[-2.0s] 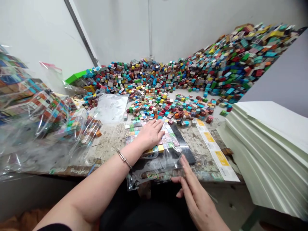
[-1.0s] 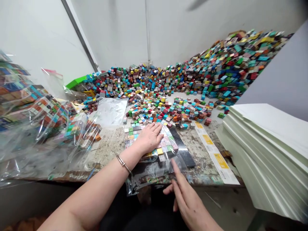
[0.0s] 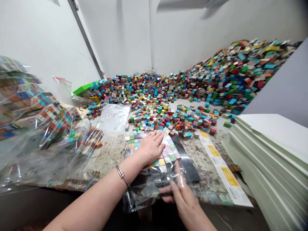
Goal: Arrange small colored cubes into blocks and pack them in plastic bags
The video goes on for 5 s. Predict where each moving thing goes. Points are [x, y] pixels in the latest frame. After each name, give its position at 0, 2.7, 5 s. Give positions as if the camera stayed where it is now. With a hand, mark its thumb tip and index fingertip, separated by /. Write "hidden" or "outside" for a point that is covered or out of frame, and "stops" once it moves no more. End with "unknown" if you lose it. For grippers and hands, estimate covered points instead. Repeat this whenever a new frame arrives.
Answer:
clear plastic bag: [152, 176] [153, 167] [154, 172]
block of colored cubes: [154, 150] [152, 154] [153, 157]
left hand: [165, 145]/[164, 134] [163, 129]/[165, 133] [165, 134]/[170, 132]

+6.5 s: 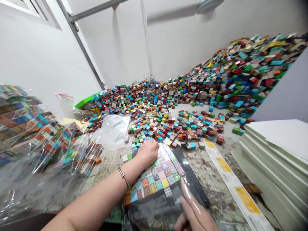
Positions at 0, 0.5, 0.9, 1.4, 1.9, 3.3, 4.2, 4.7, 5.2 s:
clear plastic bag: [154, 192] [155, 198] [155, 196] [156, 196] [156, 197] [159, 197] stops
right hand: [184, 194]/[182, 184] [181, 198]/[184, 184] [187, 199]/[184, 184] [183, 200]/[184, 181] [189, 226]/[180, 193] [186, 220]/[183, 191] [188, 228]/[180, 197] [190, 220]/[182, 193] [191, 220]/[187, 194]

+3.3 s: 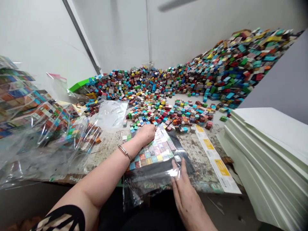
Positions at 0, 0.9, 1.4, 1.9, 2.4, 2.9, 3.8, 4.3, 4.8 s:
clear plastic bag: [154, 167] [154, 166] [154, 166] [154, 166] [152, 164] [152, 167] [153, 162] [151, 161] [147, 162]
block of colored cubes: [152, 149] [152, 149] [152, 149] [152, 149] [151, 149] [149, 148] [148, 149] [147, 149] [143, 150]
left hand: [157, 132]/[155, 129] [158, 132]/[155, 129] [158, 132]/[155, 130] [158, 132]/[155, 130] [163, 133]/[163, 128] [174, 158]/[173, 141] [142, 204]/[128, 171] [119, 180]/[124, 163] [118, 180]/[123, 163]
right hand: [175, 181]/[175, 160] [177, 185]/[172, 164] [178, 181]/[174, 162] [179, 181]/[178, 162] [178, 179]/[177, 164] [178, 177]/[175, 161] [160, 184]/[152, 171] [139, 180]/[130, 169] [155, 199]/[146, 186]

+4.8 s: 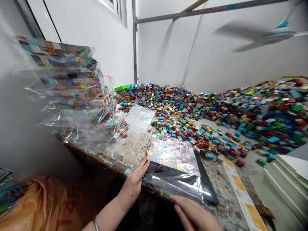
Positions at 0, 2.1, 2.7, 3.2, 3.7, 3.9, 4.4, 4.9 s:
clear plastic bag: [174, 167] [183, 186] [175, 188] [177, 183] [179, 189] [178, 189] [181, 190] [180, 172]
block of colored cubes: [172, 155] [182, 173] [175, 171] [178, 169] [179, 176] [178, 175] [179, 175] [180, 159]
left hand: [139, 174]/[150, 160] [153, 175]/[152, 176] [140, 200]/[137, 188] [150, 191]/[148, 202] [149, 190]/[151, 202] [154, 229]/[148, 197] [152, 200]/[158, 188] [162, 174]/[165, 170]

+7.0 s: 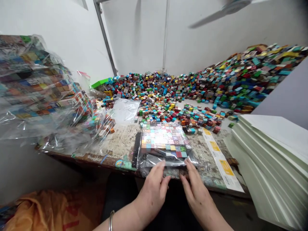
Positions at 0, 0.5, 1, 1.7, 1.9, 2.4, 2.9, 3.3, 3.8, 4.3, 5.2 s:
left hand: [167, 178]/[168, 162] [172, 175]/[167, 155] [172, 176]/[167, 155] [172, 177]/[172, 160] [174, 180]/[174, 162] [174, 173]/[169, 152] [171, 170]/[171, 152] [171, 170]/[170, 152] [168, 170]/[168, 152] [162, 174]/[167, 160] [150, 157]/[151, 161]

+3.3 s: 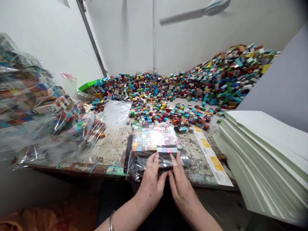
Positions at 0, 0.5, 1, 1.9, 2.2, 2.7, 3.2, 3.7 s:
clear plastic bag: [156, 149] [156, 151] [155, 149] [155, 147] [154, 146] [153, 148] [152, 149] [148, 152]
block of colored cubes: [155, 138] [155, 140] [154, 140] [154, 139] [153, 138] [151, 138] [150, 138] [146, 140]
left hand: [163, 172]/[161, 153] [160, 172]/[159, 154] [154, 178]/[158, 163] [141, 161]/[142, 165] [140, 164]/[142, 169] [139, 168]/[141, 173] [136, 172]/[140, 175] [146, 192]/[144, 192]
right hand: [171, 171]/[171, 153] [171, 178]/[163, 165] [167, 162]/[158, 155] [148, 159]/[142, 158] [148, 154]/[141, 156] [137, 159]/[131, 157] [162, 155]/[157, 153] [179, 179]/[182, 164]

